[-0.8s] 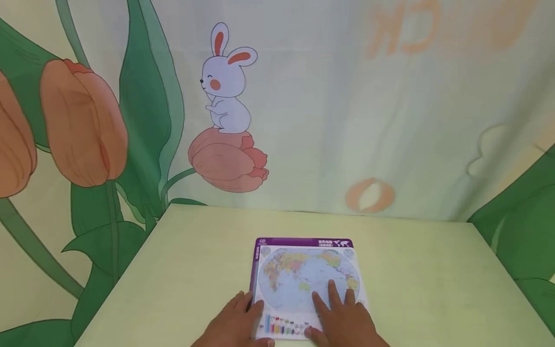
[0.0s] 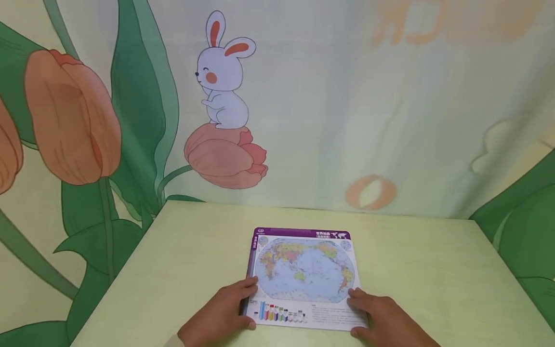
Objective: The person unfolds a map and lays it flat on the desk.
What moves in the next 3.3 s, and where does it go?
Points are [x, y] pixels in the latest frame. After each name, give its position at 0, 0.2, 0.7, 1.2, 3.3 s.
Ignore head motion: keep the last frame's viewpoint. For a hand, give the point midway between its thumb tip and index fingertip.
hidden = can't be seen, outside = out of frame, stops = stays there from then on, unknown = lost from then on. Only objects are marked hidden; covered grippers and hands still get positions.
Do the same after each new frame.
left hand: [262, 295] [260, 294] [258, 301] [257, 305] [277, 324]
right hand: [341, 305] [342, 306] [343, 309] [344, 311] [346, 266]

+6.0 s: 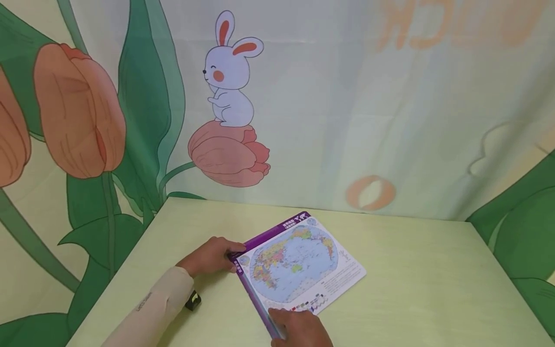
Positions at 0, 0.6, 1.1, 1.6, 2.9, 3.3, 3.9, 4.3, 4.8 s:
left hand: [246, 252] [247, 264] [249, 278] [257, 298] stops
right hand: [272, 315] [297, 307] [313, 302] [326, 294] [271, 293] [256, 292] [259, 292] [264, 293] [279, 294]

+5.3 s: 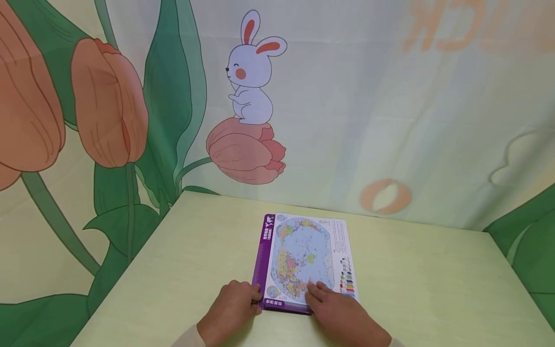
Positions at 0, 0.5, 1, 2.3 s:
left hand: [265, 293] [265, 293] [265, 292] [236, 293]
right hand: [308, 291] [314, 298] [325, 285] [403, 280]

